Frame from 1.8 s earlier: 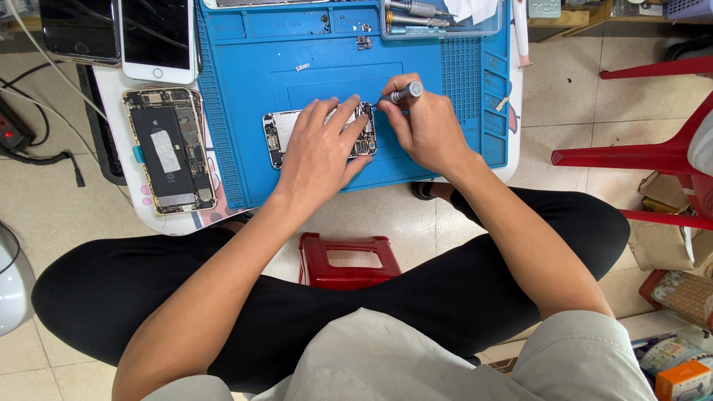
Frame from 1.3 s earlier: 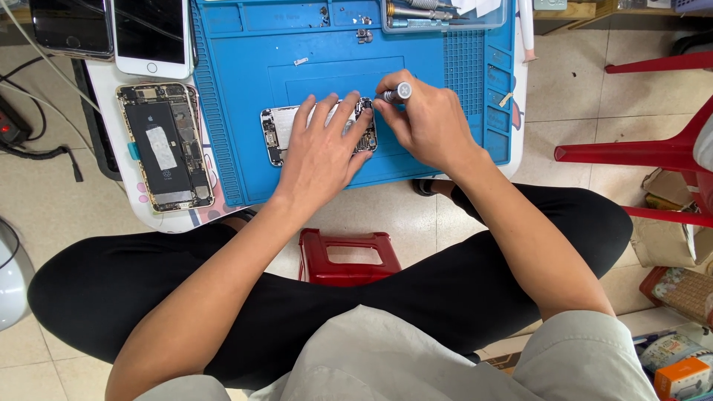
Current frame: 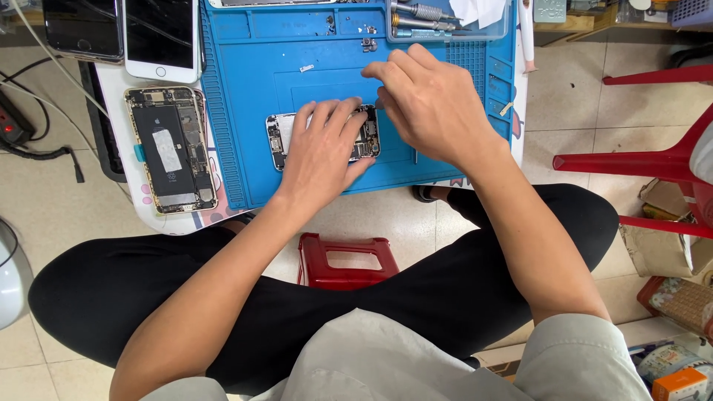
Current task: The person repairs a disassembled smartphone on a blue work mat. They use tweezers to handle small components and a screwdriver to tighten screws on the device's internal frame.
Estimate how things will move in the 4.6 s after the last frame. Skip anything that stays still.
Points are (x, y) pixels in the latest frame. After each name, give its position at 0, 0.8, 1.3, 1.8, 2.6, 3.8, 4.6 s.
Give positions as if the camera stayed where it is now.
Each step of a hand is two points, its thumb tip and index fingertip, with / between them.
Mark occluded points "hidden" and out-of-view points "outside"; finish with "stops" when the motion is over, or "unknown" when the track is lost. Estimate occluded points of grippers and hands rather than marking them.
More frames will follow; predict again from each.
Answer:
silver precision screwdriver: (381, 102) (409, 99) (429, 97) (421, 96) (424, 98) (490, 90) (472, 124)
left hand: (374, 159)/(362, 114) (374, 161)/(356, 112) (345, 164)/(334, 110) (363, 156)/(354, 84) (259, 73)/(273, 73) (329, 115)/(338, 121) (370, 121)/(385, 120)
right hand: (385, 87)/(373, 74) (376, 87)/(366, 84) (405, 89)/(402, 82) (402, 94)/(402, 96) (403, 100)/(403, 104) (472, 85)/(462, 80) (438, 122)/(442, 111)

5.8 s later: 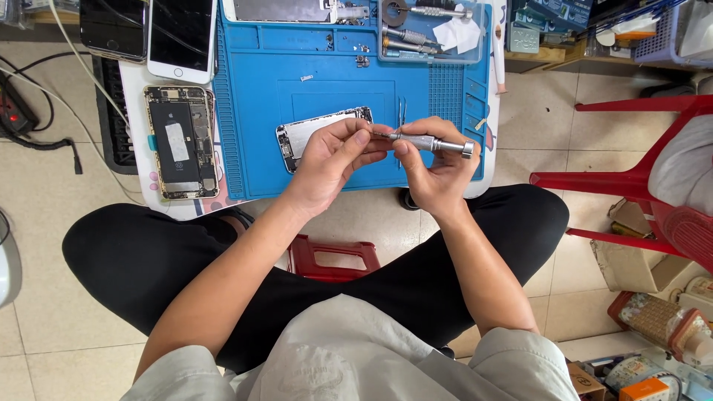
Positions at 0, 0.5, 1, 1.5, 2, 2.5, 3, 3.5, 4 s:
silver precision screwdriver: (428, 143) (428, 132) (424, 124) (420, 121) (417, 119) (402, 99) (388, 101) (387, 101) (381, 99)
left hand: (370, 131)/(379, 129) (373, 131)/(379, 128) (374, 134)/(374, 133) (369, 129)/(375, 124) (372, 130)/(372, 107) (358, 157)/(347, 118) stops
right hand: (399, 137)/(407, 129) (400, 129)/(404, 124) (409, 121)/(401, 121) (409, 119)/(400, 118) (406, 115)/(398, 115) (383, 95)/(382, 99) (369, 102)/(372, 102) (367, 103)/(371, 102) (358, 104)/(373, 75)

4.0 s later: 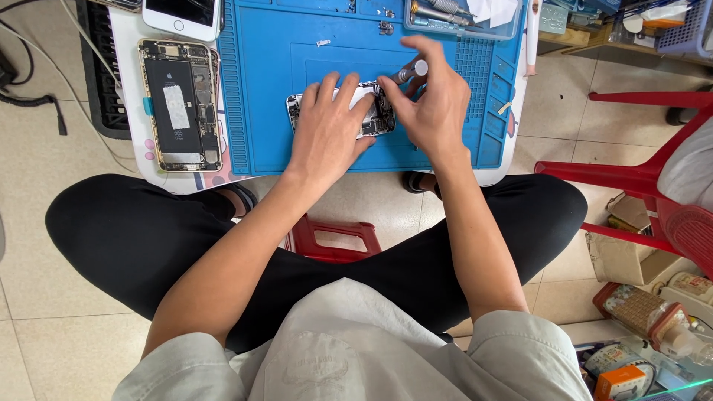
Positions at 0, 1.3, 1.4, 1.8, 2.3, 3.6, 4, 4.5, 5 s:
opened silver phone housing without battery: (341, 113) (340, 112) (341, 111) (340, 111) (342, 111) (343, 119) (355, 114) stops
silver precision screwdriver: (409, 74) (389, 75) (391, 75) (390, 79) (392, 80) (463, 13) outside outside outside
left hand: (372, 139)/(366, 94) (372, 138)/(367, 93) (372, 138)/(367, 95) (372, 138)/(367, 95) (372, 138)/(367, 95) (378, 140)/(360, 67) (349, 89)/(355, 86) (354, 108)/(337, 58) (342, 115)/(335, 88)
right hand: (381, 77)/(403, 45) (387, 58)/(395, 65) (395, 66)/(387, 50) (399, 69)/(390, 54) (397, 61)/(397, 56) (480, 20)/(478, 9) (476, 4)/outside (478, 8)/(477, 10) (422, 104)/(427, 109)

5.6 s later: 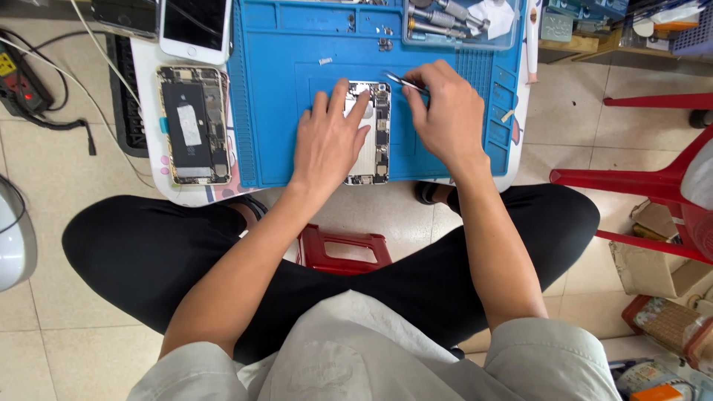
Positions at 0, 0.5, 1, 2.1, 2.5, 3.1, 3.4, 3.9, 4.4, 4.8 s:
curved metal tweezers: (409, 85) (414, 48) (348, 42) (394, 58) (423, 76) (355, 80) (362, 63) (356, 71) stops
small silver metal bracket: (325, 61) (325, 61) (325, 61) (352, 72) (362, 76) (354, 94) (357, 85) (352, 91) stops
left hand: (364, 126)/(364, 92) (364, 126)/(372, 92) (336, 103)/(312, 69) (350, 63)/(360, 75) (355, 76)/(361, 78) (349, 95)/(357, 96) (335, 94)/(334, 82) (347, 116)/(341, 99) (347, 116)/(348, 103) (345, 117)/(347, 102)
right hand: (408, 86)/(407, 82) (404, 72)/(399, 66) (361, 69)/(356, 63) (405, 77)/(399, 75) (411, 84)/(404, 81) (371, 93)/(363, 96) (372, 81)/(369, 80) (369, 92)/(363, 89) (369, 96)/(364, 92) (369, 98)/(363, 91)

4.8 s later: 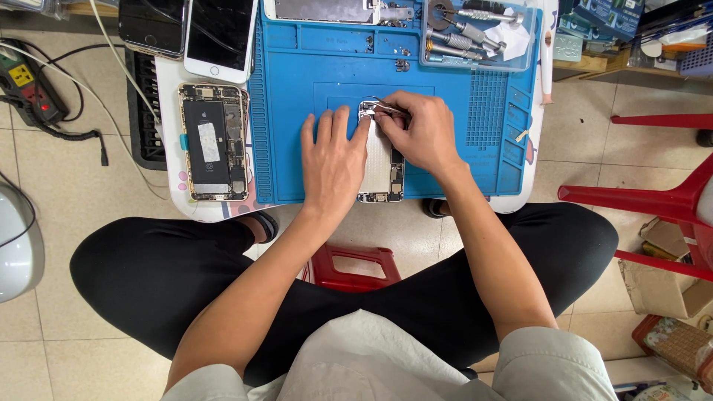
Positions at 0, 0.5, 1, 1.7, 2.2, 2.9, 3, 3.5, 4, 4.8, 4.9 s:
curved metal tweezers: (391, 108) (391, 106) (427, 71) (396, 79) (391, 88) (387, 93) (387, 92) (387, 92) (439, 110) (427, 119) (426, 119)
small silver metal bracket: (368, 111) (368, 112) (372, 116) (370, 117) (368, 115) (366, 115) (366, 116) (365, 115) (382, 117) stops
left hand: (361, 136)/(364, 122) (361, 137)/(363, 123) (354, 136)/(363, 118) (364, 143)/(367, 122) (366, 148)/(367, 124) (367, 150)/(366, 125) (367, 150)/(367, 126) (367, 150)/(368, 124) (373, 139)/(369, 117) stops
right hand: (385, 118)/(380, 112) (384, 118)/(379, 109) (434, 91)/(419, 96) (381, 77)/(378, 79) (375, 80)/(366, 77) (372, 85)/(361, 82) (372, 87)/(362, 85) (374, 85)/(364, 85) (420, 107)/(413, 105) (406, 115)/(400, 114) (407, 115)/(401, 114)

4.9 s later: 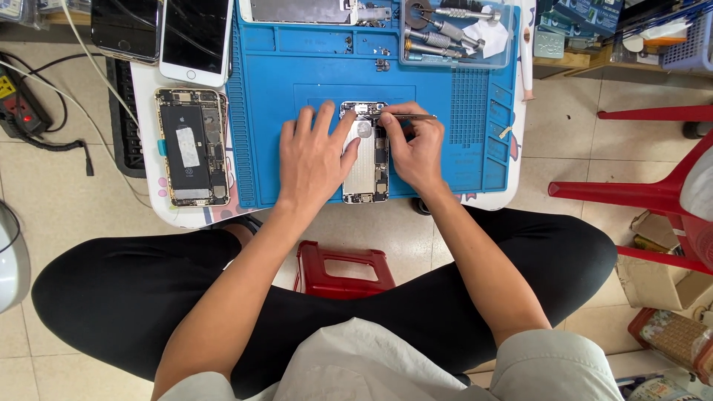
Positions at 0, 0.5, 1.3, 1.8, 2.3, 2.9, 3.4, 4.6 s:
silver precision screwdriver: (452, 32) (452, 32) (452, 32) (452, 32) (452, 32) (452, 32) (454, 28) (392, 97)
curved metal tweezers: (407, 117) (405, 117) (405, 116) (404, 118) (432, 119) (416, 128) (416, 128) hidden
right hand: (388, 113)/(382, 113) (385, 114)/(379, 113) (386, 113)/(380, 114) (386, 113)/(380, 114) (416, 99)/(413, 97) (454, 71)/(450, 63) (462, 35)/(470, 24) (377, 105)/(378, 97)

